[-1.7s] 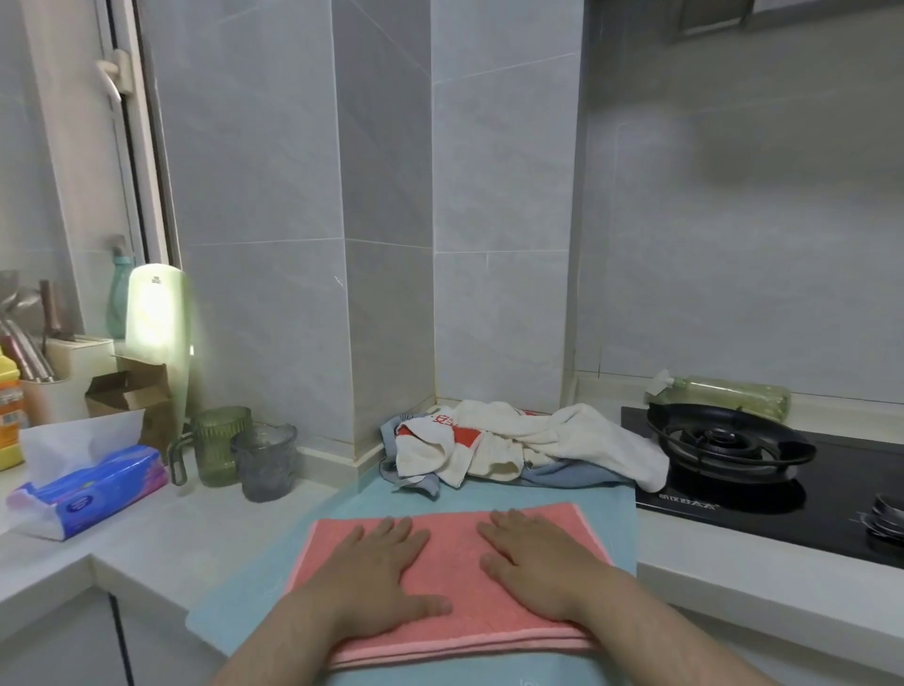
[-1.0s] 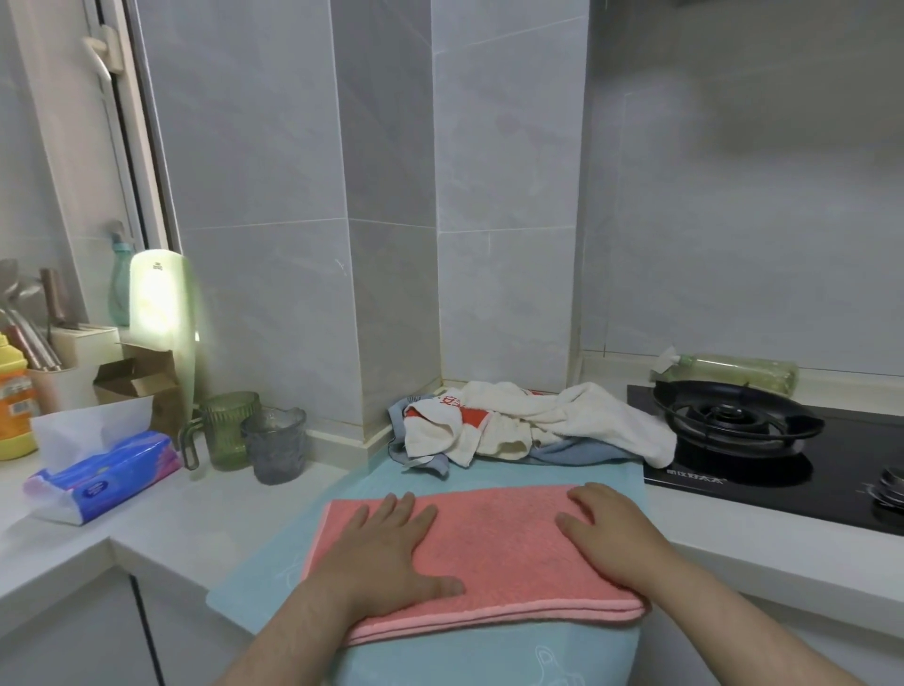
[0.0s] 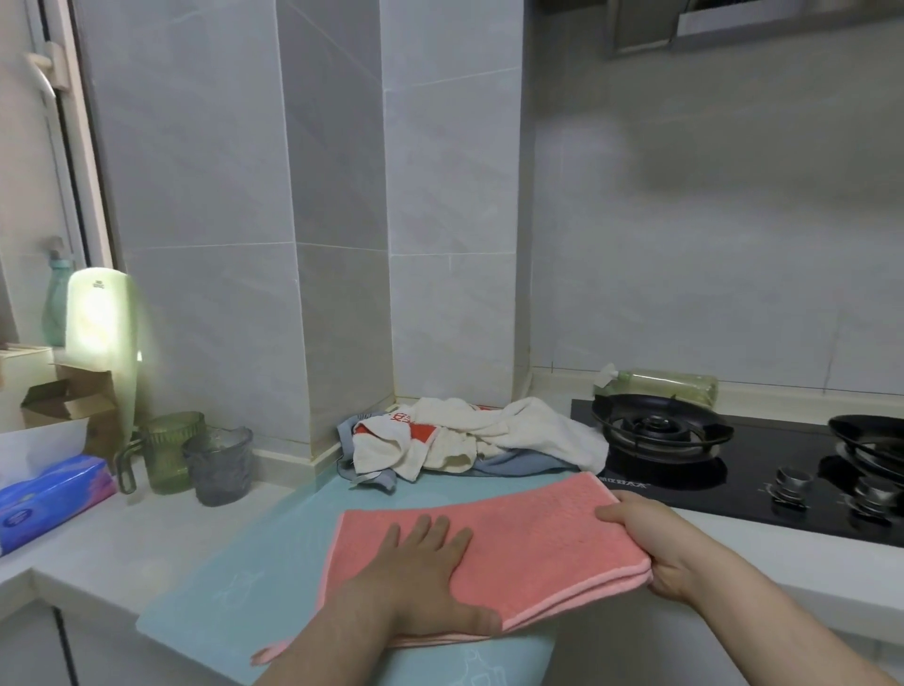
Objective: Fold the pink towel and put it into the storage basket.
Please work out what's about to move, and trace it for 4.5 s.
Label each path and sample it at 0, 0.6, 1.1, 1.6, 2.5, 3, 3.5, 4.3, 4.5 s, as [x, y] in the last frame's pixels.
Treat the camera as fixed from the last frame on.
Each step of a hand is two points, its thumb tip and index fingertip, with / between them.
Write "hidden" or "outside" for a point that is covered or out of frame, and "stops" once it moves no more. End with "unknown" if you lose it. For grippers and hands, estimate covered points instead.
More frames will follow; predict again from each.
pink towel: [483, 560] [457, 574] [397, 587] [417, 568] [391, 569] [410, 573] [418, 566] [407, 572] [396, 562]
left hand: [499, 624]/[470, 524] [405, 499]/[405, 490] [328, 526]/[348, 554] [388, 547]/[381, 508] [341, 556]/[337, 515] [398, 525]/[387, 496] [394, 525]/[386, 496] [385, 525]/[380, 495] [365, 520]/[365, 487]
right hand: [598, 518]/[585, 506] [487, 454]/[491, 455] [374, 517]/[386, 528] [452, 617]/[442, 567] [458, 614]/[408, 574] [455, 529]/[430, 520] [421, 503]/[446, 507] [445, 529]/[451, 512] [434, 528]/[449, 545]

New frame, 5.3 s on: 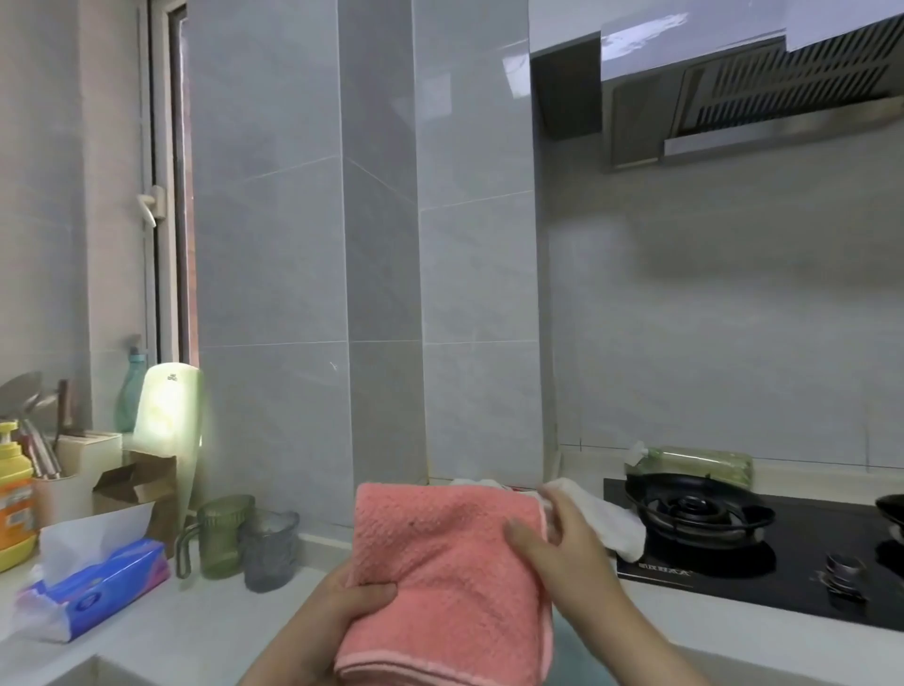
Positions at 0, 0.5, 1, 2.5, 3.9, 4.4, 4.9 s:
pink towel: [446, 583] [441, 626] [451, 660] [455, 672] [471, 684] outside outside
left hand: [407, 643]/[416, 583] [405, 652]/[405, 613] [397, 680]/[412, 658] [382, 680]/[395, 671] [454, 654]/[459, 611] outside/[450, 620] outside/[391, 617]
right hand: [486, 530]/[516, 487] [497, 648]/[475, 603] [503, 664]/[491, 634] [516, 663]/[504, 597] outside/[480, 667] [483, 651]/[502, 677] outside/[507, 639]

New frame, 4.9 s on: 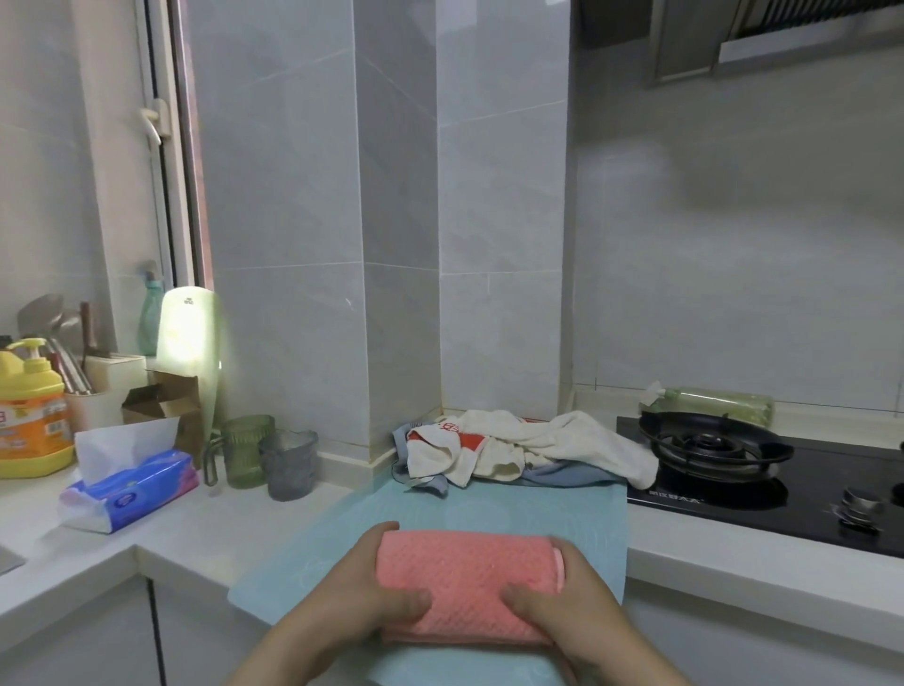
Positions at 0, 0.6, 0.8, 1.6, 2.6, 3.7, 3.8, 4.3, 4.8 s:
pink towel: [468, 586] [444, 530] [455, 528] [446, 527] [444, 522] [893, 332] outside outside outside
left hand: [434, 604]/[407, 522] [421, 543]/[402, 514] [435, 558]/[425, 502] [411, 543]/[408, 501] [402, 549]/[401, 511] [839, 323]/[806, 337] outside/[903, 325] outside outside
right hand: [493, 597]/[518, 546] [468, 553]/[486, 515] [481, 543]/[490, 514] [486, 525]/[485, 493] [484, 531]/[485, 502] outside outside outside outside

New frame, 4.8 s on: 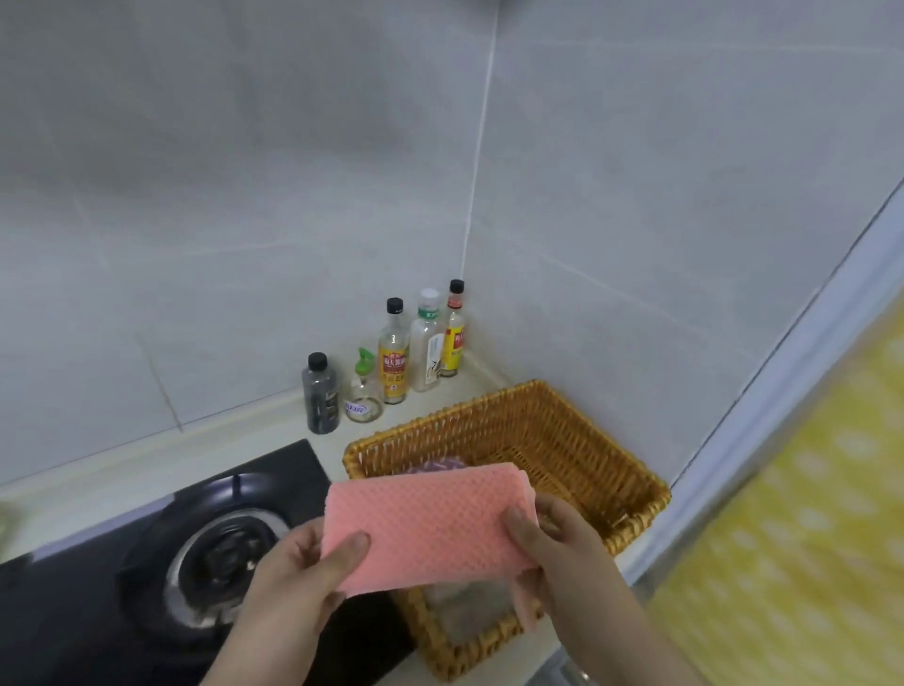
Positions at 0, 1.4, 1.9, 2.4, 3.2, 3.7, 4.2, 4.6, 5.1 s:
pink towel: [429, 528] [511, 446] [510, 448] [510, 447] [511, 447] [509, 452] [506, 455] [502, 458] [501, 461]
left hand: [367, 544]/[362, 524] [496, 459]/[488, 468] [495, 459]/[496, 471] [496, 466]/[501, 472] [489, 454]/[498, 474] [515, 476]/[481, 444] [509, 468]/[479, 452] [500, 479]/[468, 469] [498, 486]/[468, 480]
right hand: [499, 510]/[498, 507] [539, 447]/[534, 449] [537, 447]/[531, 457] [538, 453]/[514, 432] [526, 446]/[506, 419] [523, 435]/[512, 423] [518, 440]/[511, 428] stops

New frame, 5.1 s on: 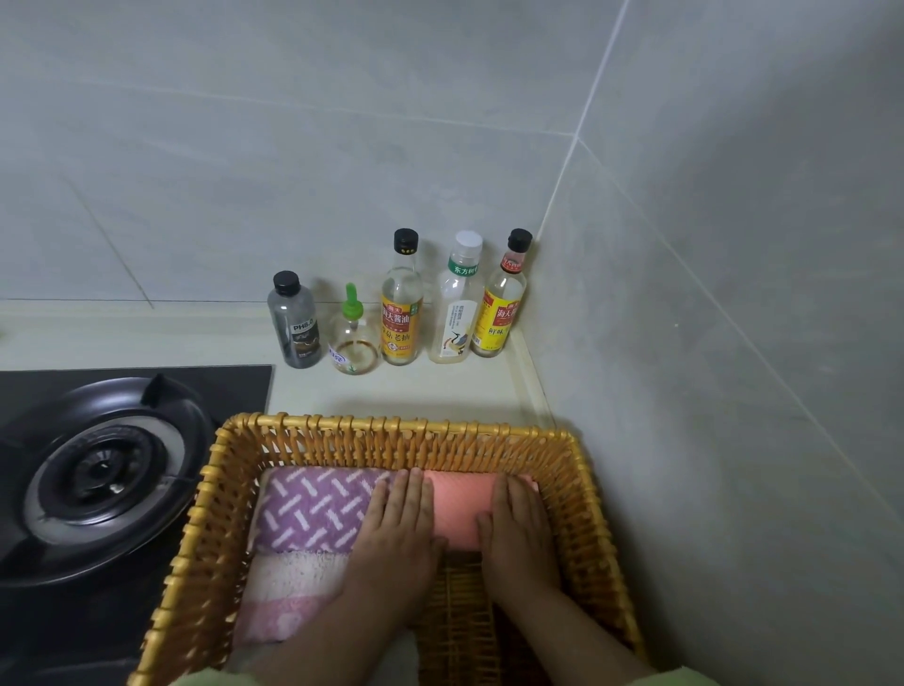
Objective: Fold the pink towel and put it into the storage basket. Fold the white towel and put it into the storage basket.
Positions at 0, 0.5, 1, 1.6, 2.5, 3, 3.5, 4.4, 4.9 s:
pink towel: [463, 509] [449, 522] [449, 522] [449, 522] hidden hidden hidden hidden hidden
left hand: [438, 542]/[415, 507] [353, 488]/[342, 450] outside unknown
right hand: [484, 502]/[503, 466] [488, 470]/[478, 457] [287, 527]/[287, 462] unknown

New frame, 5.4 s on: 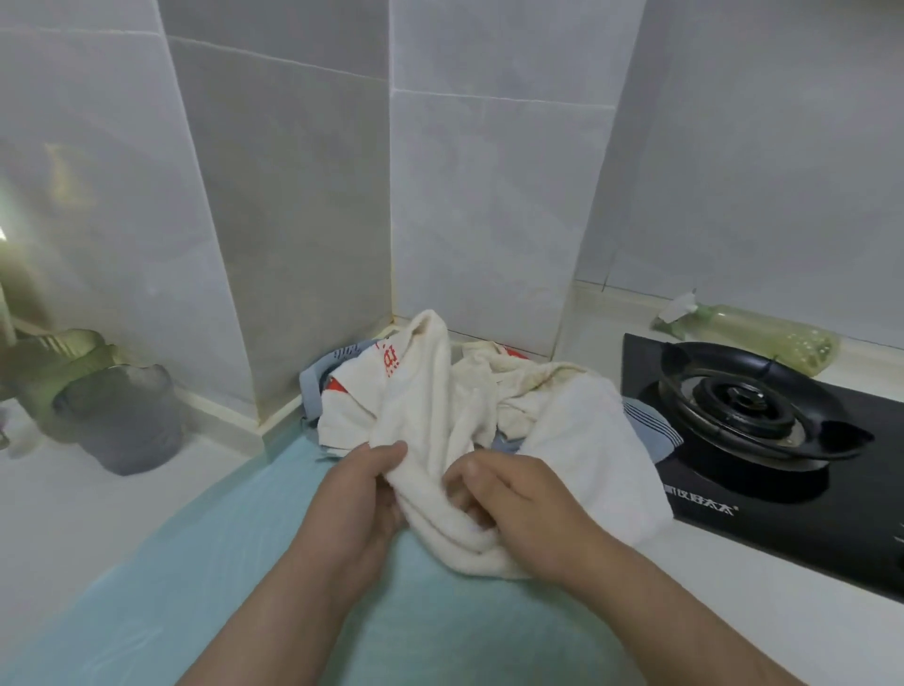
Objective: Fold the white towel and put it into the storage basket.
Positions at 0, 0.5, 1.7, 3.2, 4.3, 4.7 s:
white towel with red print: [473, 488] [460, 611] outside [567, 516] outside [446, 597]
left hand: [407, 451]/[425, 435] [378, 526]/[436, 479] [506, 599]/[491, 629] outside unknown
right hand: [463, 464]/[458, 503] [467, 578]/[483, 625] [614, 484]/[578, 514] unknown

